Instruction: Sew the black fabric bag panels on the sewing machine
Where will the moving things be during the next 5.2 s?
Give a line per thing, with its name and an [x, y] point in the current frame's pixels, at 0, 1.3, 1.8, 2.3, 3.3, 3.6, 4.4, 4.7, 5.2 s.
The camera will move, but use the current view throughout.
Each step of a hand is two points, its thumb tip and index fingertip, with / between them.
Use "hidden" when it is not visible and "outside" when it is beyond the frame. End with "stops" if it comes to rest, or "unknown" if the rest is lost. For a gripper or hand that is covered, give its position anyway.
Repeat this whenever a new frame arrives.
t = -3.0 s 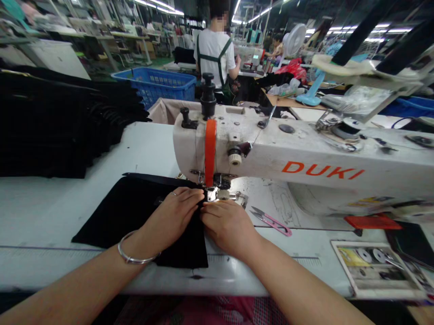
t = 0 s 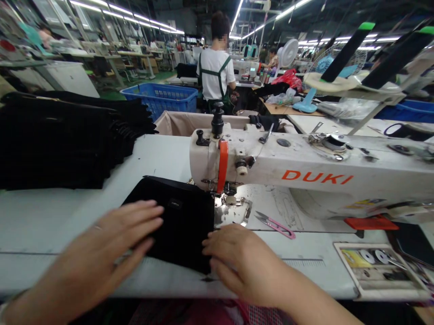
black fabric bag panel with zipper: [170, 221] [164, 218] [163, 218] [161, 218] [167, 208] [168, 206] stops
left hand: [158, 250]/[174, 228] [188, 236]/[209, 219] [186, 248]/[217, 230] [200, 246]/[219, 215] [200, 245]/[213, 243] [200, 237]/[207, 234] [199, 243]/[208, 238] [196, 236]/[203, 233] [202, 239]/[207, 236]
right hand: [223, 257]/[208, 254] [210, 277]/[209, 272] [213, 271]/[208, 274] [212, 265]/[211, 273] [220, 264]/[214, 267] [216, 258]/[217, 249] [214, 253]/[209, 254] [214, 255]/[209, 256] [218, 255]/[214, 258]

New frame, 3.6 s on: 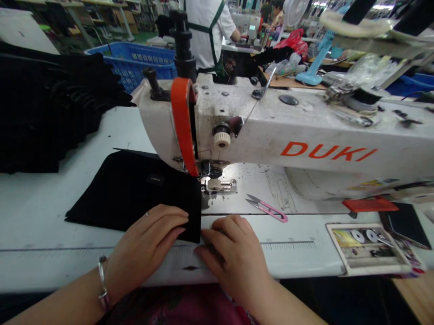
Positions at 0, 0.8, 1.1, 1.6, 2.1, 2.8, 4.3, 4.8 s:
black fabric bag panel with zipper: [139, 193] [141, 193] [142, 192] [142, 193] [141, 193] [140, 194] [144, 154] [144, 193]
left hand: [180, 226]/[188, 222] [179, 232]/[190, 227] [175, 225]/[185, 222] [182, 229]/[189, 224] [183, 239]/[197, 233] [185, 239]/[197, 239] [193, 181]/[198, 183] unknown
right hand: [200, 247]/[201, 237] [198, 242]/[193, 243] [196, 245]/[192, 245] [201, 244]/[198, 247] [200, 248]/[198, 251] [207, 250]/[198, 248] [207, 202]/[202, 194] [218, 192]/[216, 196]

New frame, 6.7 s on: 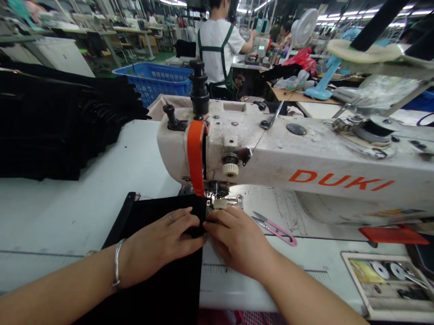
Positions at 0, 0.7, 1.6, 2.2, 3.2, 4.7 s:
black fabric bag panel with zipper: [156, 271] [155, 270] [157, 270] [155, 236] [149, 273] [149, 257]
left hand: [186, 237]/[208, 240] [172, 227]/[194, 229] [188, 227]/[207, 230] [190, 307]/[204, 236] outside outside
right hand: [212, 234]/[204, 232] [211, 241]/[199, 238] [206, 252]/[200, 252] [208, 262]/[198, 253] outside outside

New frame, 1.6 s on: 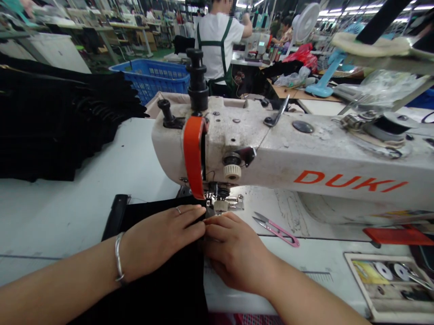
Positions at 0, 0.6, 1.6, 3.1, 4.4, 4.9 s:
black fabric bag panel with zipper: [156, 274] [154, 238] [147, 276] [147, 260] [165, 177] [167, 163]
left hand: [188, 228]/[207, 231] [190, 310]/[204, 237] outside outside [194, 217]/[203, 217] [200, 192]/[208, 190]
right hand: [206, 254]/[200, 254] [208, 264]/[197, 255] outside outside [208, 226]/[201, 218] [212, 217]/[206, 210]

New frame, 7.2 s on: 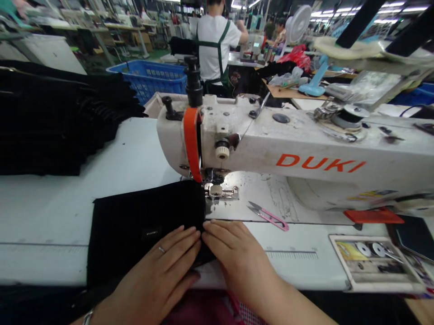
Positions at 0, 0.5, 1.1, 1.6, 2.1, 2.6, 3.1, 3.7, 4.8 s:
black fabric bag panel with zipper: [144, 233] [150, 195] [151, 175] [155, 165] [151, 174] [149, 175] [150, 173] [150, 172] [84, 259]
left hand: [194, 273]/[205, 245] [194, 231]/[203, 215] [196, 202]/[203, 196] [193, 197]/[198, 196] [196, 197]/[201, 199] [198, 193]/[203, 197] [197, 190]/[201, 194] [197, 190]/[201, 193] [116, 296]/[133, 282]
right hand: [217, 245]/[202, 239] [213, 220]/[199, 215] [217, 208]/[205, 198] [216, 193]/[221, 196] [210, 203]/[211, 204] [210, 201]/[207, 204] [211, 196]/[209, 200] [213, 197]/[209, 196] [194, 239]/[163, 225]

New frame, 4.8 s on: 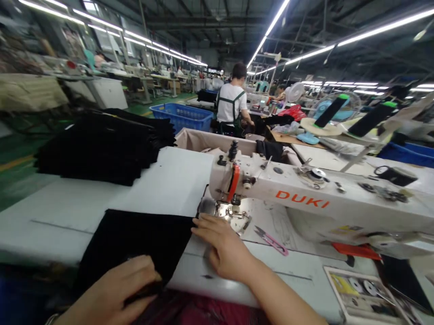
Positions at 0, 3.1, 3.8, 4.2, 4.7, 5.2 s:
black fabric bag panel with zipper: hidden [72, 144] [160, 241] [166, 252] [162, 285] [160, 292]
left hand: [146, 288]/[160, 279] [148, 163]/[142, 175] [180, 254]/[185, 233] [178, 243]/[182, 242] [157, 260]/[163, 248] [160, 262]/[166, 249]
right hand: [212, 249]/[192, 232] [196, 235]/[192, 246] [194, 268]/[197, 253] [198, 268]/[196, 257] [193, 276]/[194, 281] [198, 281]/[200, 295]

